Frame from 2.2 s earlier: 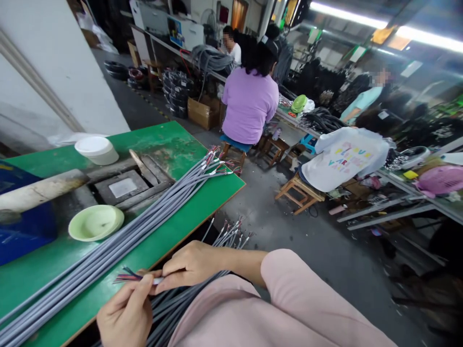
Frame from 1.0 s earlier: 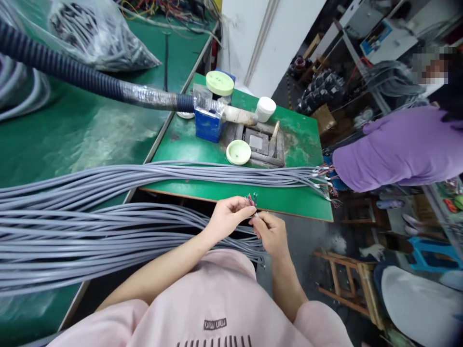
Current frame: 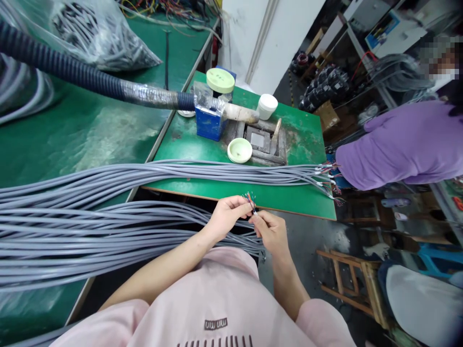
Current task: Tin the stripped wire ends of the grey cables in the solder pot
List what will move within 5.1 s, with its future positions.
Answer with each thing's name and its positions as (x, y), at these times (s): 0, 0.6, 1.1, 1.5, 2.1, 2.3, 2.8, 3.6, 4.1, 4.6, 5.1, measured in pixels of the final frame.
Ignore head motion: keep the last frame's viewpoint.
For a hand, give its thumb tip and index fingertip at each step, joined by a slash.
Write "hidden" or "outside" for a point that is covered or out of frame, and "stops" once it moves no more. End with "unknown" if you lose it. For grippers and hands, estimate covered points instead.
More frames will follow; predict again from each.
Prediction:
grey cable with stripped wire ends: (255, 214) (290, 247) hidden hidden hidden hidden hidden hidden hidden hidden hidden
grey cable with stripped wire ends: hidden hidden (280, 195) (284, 206) (265, 215) (264, 225) (264, 220) (264, 217) (282, 262) (275, 254) (268, 256)
left hand: (256, 204)/(251, 211) (252, 192)/(253, 185) (264, 195)/(257, 190) (271, 209)/(264, 204) (261, 204)/(256, 202) (259, 207)/(251, 209) (255, 201)/(251, 201) (263, 207)/(258, 205) (261, 193)/(257, 192) (268, 204)/(265, 202) (267, 197)/(263, 199)
right hand: (253, 215)/(250, 224) (297, 238)/(296, 252) (246, 228)/(243, 229) (305, 203)/(292, 199) (267, 228)/(262, 230) (262, 235)/(263, 239) (261, 225)/(264, 233) (262, 221)/(259, 212) (286, 217)/(273, 213) (275, 216)/(265, 213) (268, 219)/(261, 214)

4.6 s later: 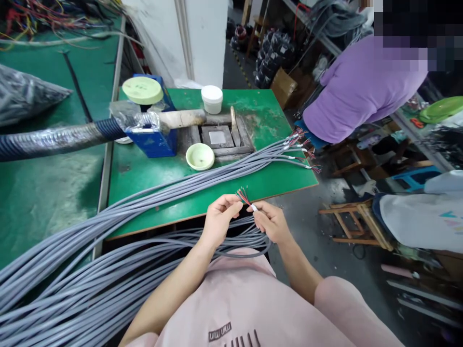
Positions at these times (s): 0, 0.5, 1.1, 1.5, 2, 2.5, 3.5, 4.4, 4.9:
grey cable with stripped wire ends: (265, 249) (259, 254) (259, 253) (259, 253) (262, 253) (249, 212) (256, 207) (244, 210) (274, 182)
left hand: (243, 203)/(240, 201) (238, 197)/(237, 199) (238, 199)/(236, 201) (242, 199)/(238, 200) (232, 202)/(236, 200) (243, 205)/(239, 206) (241, 203)/(238, 202) (238, 215)/(233, 211) (222, 204)/(220, 208)
right hand: (254, 211)/(246, 210) (248, 217)/(242, 214) (250, 214)/(244, 211) (248, 215)/(242, 211) (253, 214)/(245, 211) (248, 215)/(242, 209) (246, 201)/(243, 207) (241, 211)/(243, 217) (258, 175)/(259, 184)

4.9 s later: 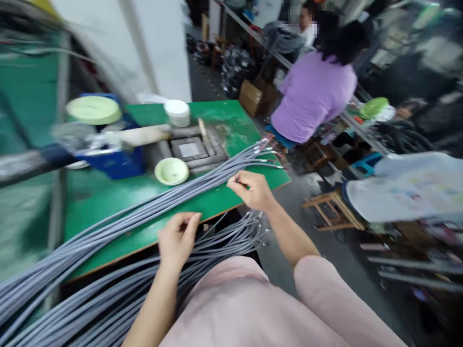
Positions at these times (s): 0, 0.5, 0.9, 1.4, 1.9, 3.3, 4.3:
grey cable with stripped wire ends: (245, 186) (228, 198) (225, 199) (224, 194) (234, 188) (234, 188) (211, 208)
right hand: (228, 182)/(231, 191) (167, 168)/(173, 169) (162, 174)/(167, 173) (168, 158)/(179, 161) (195, 144)/(200, 149) (196, 143)/(202, 149) (193, 212)/(204, 219)

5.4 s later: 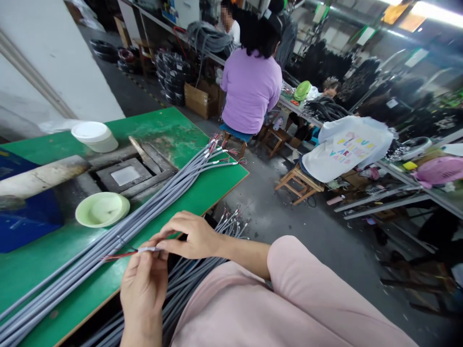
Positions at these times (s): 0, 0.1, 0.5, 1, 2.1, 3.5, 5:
grey cable with stripped wire ends: (150, 250) (154, 249) (162, 247) (185, 266) (183, 261) (171, 254) (159, 281)
left hand: (151, 249)/(157, 246) (157, 250)/(158, 247) (168, 250)/(171, 243) (178, 248)/(184, 242) (178, 252)/(183, 251) (174, 251)/(176, 254) (131, 259)/(146, 252)
right hand: (154, 250)/(158, 243) (147, 254)/(151, 238) (144, 254)/(151, 249) (160, 226)/(168, 229) (172, 200)/(172, 210) (163, 220)/(164, 226) (165, 260)/(138, 274)

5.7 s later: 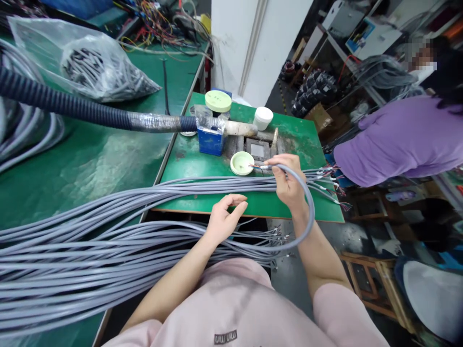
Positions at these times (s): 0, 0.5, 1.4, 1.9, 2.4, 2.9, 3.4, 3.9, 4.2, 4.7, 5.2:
grey cable with stripped wire ends: (310, 200) (289, 182) (284, 184) (301, 165) (287, 157) (294, 156) (279, 244) (274, 259) stops
left hand: (247, 203)/(246, 200) (243, 211)/(248, 207) (247, 213)/(251, 212) (240, 217)/(245, 213) (240, 213)/(244, 209) (240, 212)/(244, 208) (261, 209)/(262, 216) (264, 216)/(262, 228) (264, 216)/(263, 228) (262, 216)/(261, 228) (259, 215)/(260, 226)
right hand: (276, 167)/(266, 164) (248, 151)/(243, 152) (243, 155)/(240, 157) (272, 134)/(267, 136) (269, 131)/(266, 135) (273, 131)/(269, 134) (275, 235)/(266, 227) (273, 247)/(264, 242) (272, 248)/(265, 242) (269, 247)/(264, 242) (268, 248)/(263, 242)

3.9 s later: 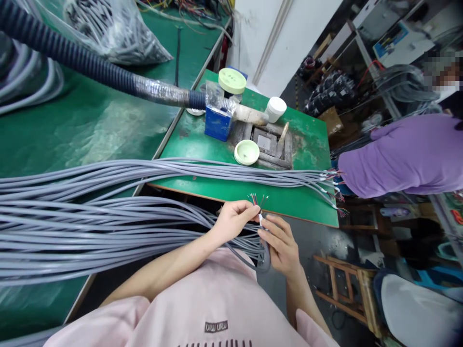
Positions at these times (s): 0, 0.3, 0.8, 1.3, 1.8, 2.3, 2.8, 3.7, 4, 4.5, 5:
grey cable with stripped wire ends: (265, 251) (265, 250) (263, 249) (262, 249) (262, 251) (262, 251) (268, 242) (267, 236) (268, 234) (287, 212) (292, 193)
left hand: (263, 207)/(259, 219) (262, 206)/(259, 219) (261, 206)/(257, 219) (257, 205)/(256, 216) (254, 206)/(255, 216) (253, 208)/(254, 213) (256, 204)/(251, 208) (261, 208)/(256, 212) (259, 207)/(258, 214) (256, 206)/(259, 207) (250, 200)/(253, 200)
right hand: (266, 239)/(259, 232) (265, 240)/(259, 232) (262, 239)/(258, 232) (260, 239)/(258, 232) (261, 239)/(257, 232) (260, 242)/(257, 233) (271, 228)/(266, 216) (260, 210)/(262, 212) (263, 205)/(263, 210) (284, 178)/(286, 183) (281, 146)/(284, 151)

